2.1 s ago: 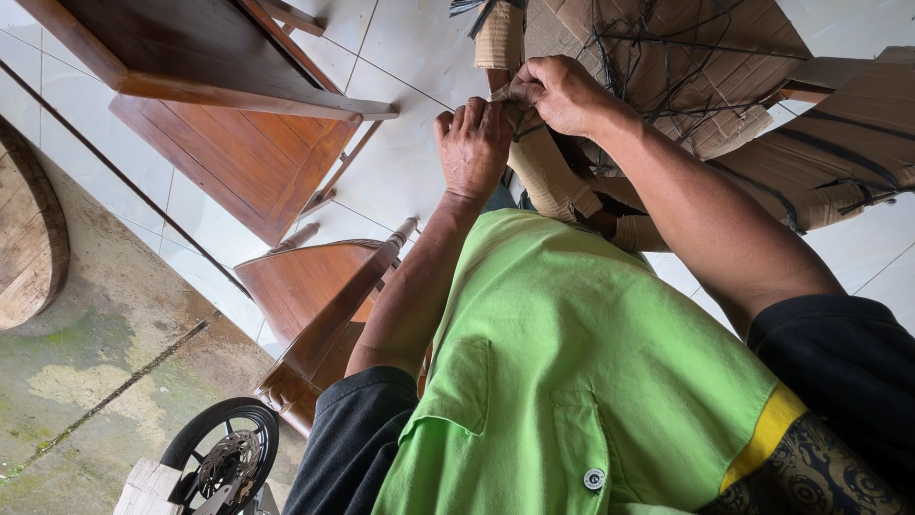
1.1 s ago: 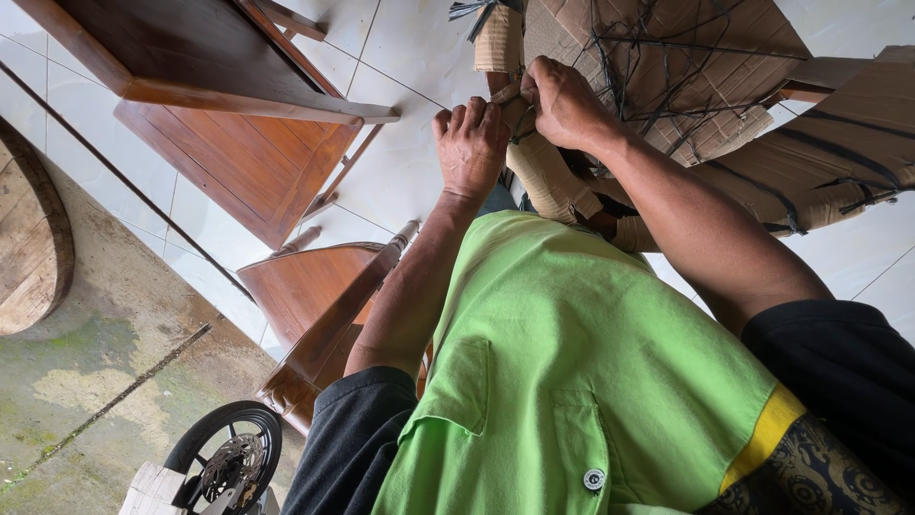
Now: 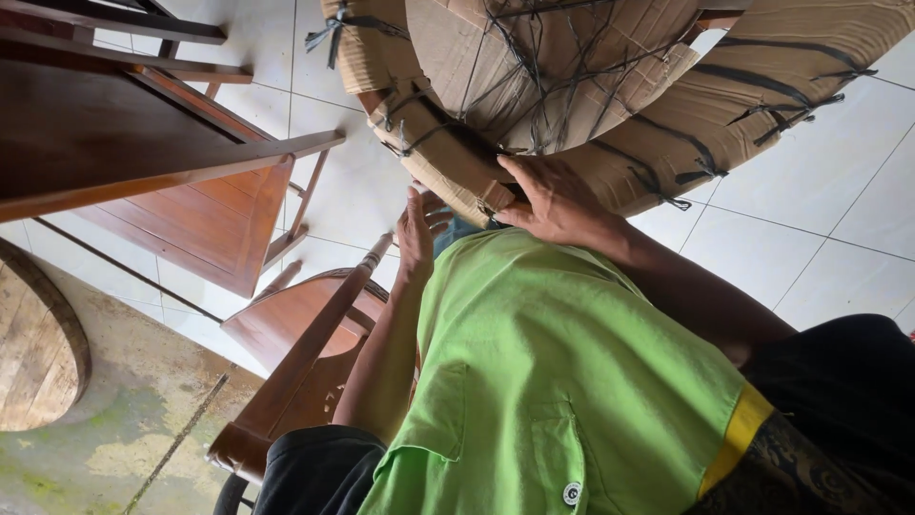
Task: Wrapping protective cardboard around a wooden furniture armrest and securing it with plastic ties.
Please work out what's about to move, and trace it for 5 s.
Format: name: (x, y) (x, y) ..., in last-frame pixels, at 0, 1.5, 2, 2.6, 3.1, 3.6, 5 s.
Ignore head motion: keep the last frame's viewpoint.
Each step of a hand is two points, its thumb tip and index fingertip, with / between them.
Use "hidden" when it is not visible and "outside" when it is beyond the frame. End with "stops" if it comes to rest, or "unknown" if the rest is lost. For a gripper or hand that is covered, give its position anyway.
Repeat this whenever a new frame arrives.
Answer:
cardboard-wrapped wooden armchair: (550, 93) (583, 51) outside outside (618, 37) (633, 94) (633, 94)
dark grey plastic tie: hidden hidden (567, 94) (582, 2) outside outside (600, 81)
left hand: (409, 187)/(440, 193) (451, 146)/(402, 154) (448, 156)/(420, 157) (449, 153)/(431, 154) (448, 151)/(428, 164) (451, 148)/(384, 172) (620, 142)/(618, 131)
right hand: (500, 211)/(495, 155) (556, 195)/(548, 176) (574, 111)/(563, 100) outside outside outside (620, 72)/(600, 55)

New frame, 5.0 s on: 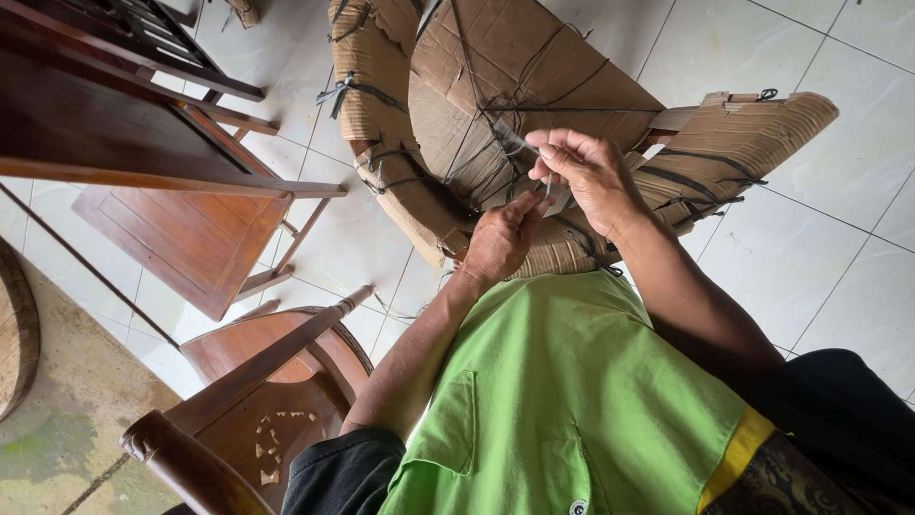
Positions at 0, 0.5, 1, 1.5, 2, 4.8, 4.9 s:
dark grey plastic tie: (532, 154) (532, 145) (517, 166) (531, 162) (536, 154) hidden (751, 194)
left hand: (549, 205)/(551, 198) (548, 179)/(539, 157) (518, 152)/(531, 164) (524, 161)/(536, 178) (530, 156)/(548, 173) (440, 268)/(440, 269) (448, 271)/(447, 274)

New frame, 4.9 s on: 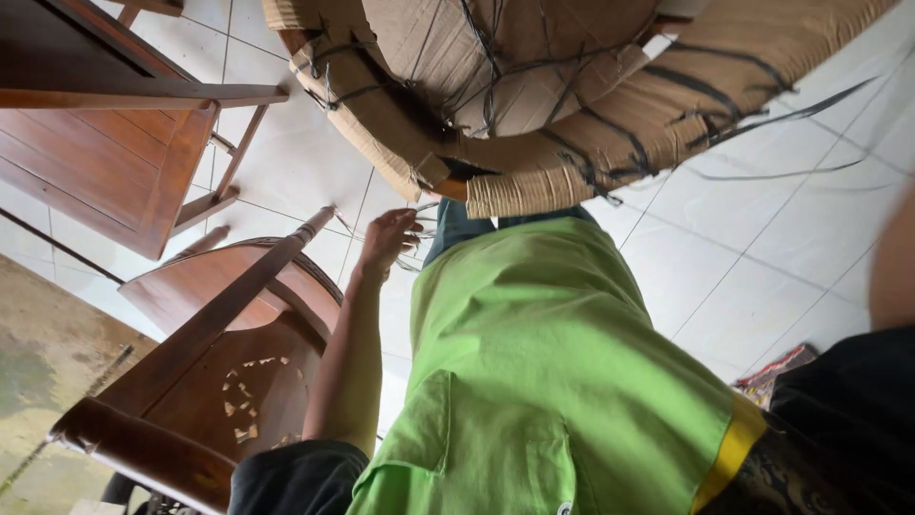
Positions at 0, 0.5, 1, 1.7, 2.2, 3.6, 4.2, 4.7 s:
dark grey plastic tie: (758, 123) (560, 113) (562, 95) (502, 153) (485, 207) (469, 214) (464, 207) (471, 210)
left hand: (414, 213)/(412, 213) (454, 230)/(460, 233) (461, 229)/(470, 232) (427, 299)/(433, 305) (489, 244)/(495, 248) (484, 236)/(488, 241) (466, 214)/(467, 217) (461, 211)/(469, 219)
right hand: (707, 25)/(706, 10) (498, 138)/(504, 145) (490, 151)/(499, 160) (537, 145)/(553, 169) (493, 256)/(500, 260) (492, 218)/(488, 210) (480, 238)/(475, 226) (493, 231)/(495, 234)

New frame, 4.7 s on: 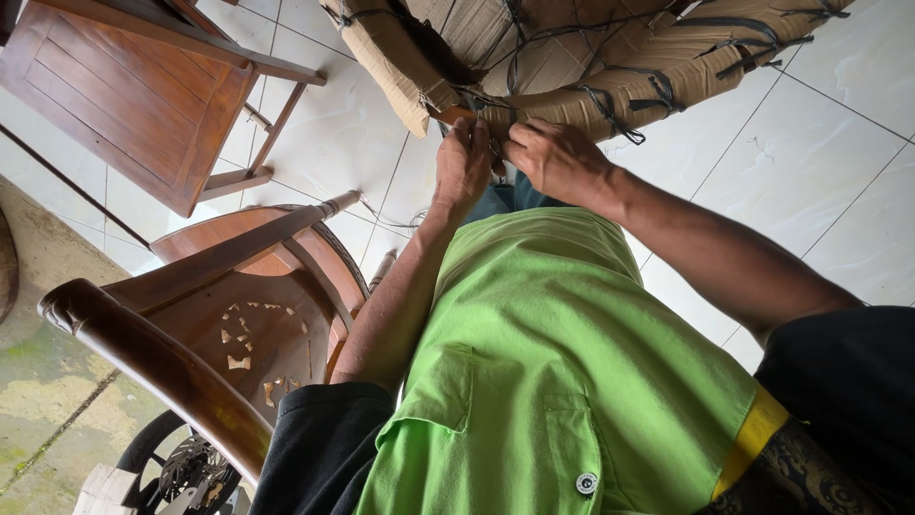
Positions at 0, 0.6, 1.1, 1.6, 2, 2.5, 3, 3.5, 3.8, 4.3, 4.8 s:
dark grey plastic tie: (497, 126) (502, 132) (503, 162) (497, 147) (498, 142) (501, 121) (464, 144) (486, 124) (497, 102) (489, 103) (483, 99)
left hand: (487, 120)/(496, 136) (521, 164)/(504, 150) (504, 174)/(503, 178) (464, 197)/(465, 211) (446, 190)/(467, 184) (464, 127)/(474, 147) (427, 140)/(441, 148) (429, 136)/(444, 152) (485, 118)/(489, 118) (496, 117)/(494, 123) (483, 109)/(482, 118)
right hand: (520, 151)/(521, 157) (513, 144)/(516, 158) (511, 143)/(512, 150) (537, 75)/(554, 94) (533, 70)/(542, 81) (523, 66)/(526, 86) (476, 150)/(480, 155) (526, 59)/(522, 83) (516, 78)/(520, 101) (496, 105)/(485, 103) (528, 120)/(514, 116)

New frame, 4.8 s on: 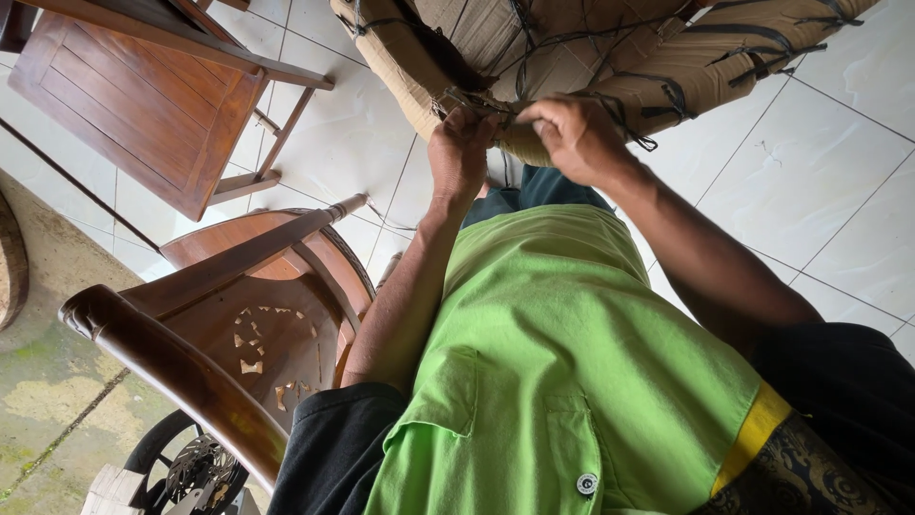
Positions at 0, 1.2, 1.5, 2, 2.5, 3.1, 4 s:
left hand: (494, 119)/(494, 127) (495, 127)/(499, 131) (495, 126)/(498, 131) (495, 125)/(500, 130) (496, 118)/(498, 124) (482, 137)/(475, 111) (490, 131)/(473, 120)
right hand: (539, 129)/(525, 125) (502, 144)/(512, 132) (507, 129)/(513, 126) (501, 114)/(525, 137) (511, 122)/(516, 124) (506, 135)/(501, 131) (507, 136)/(498, 135)

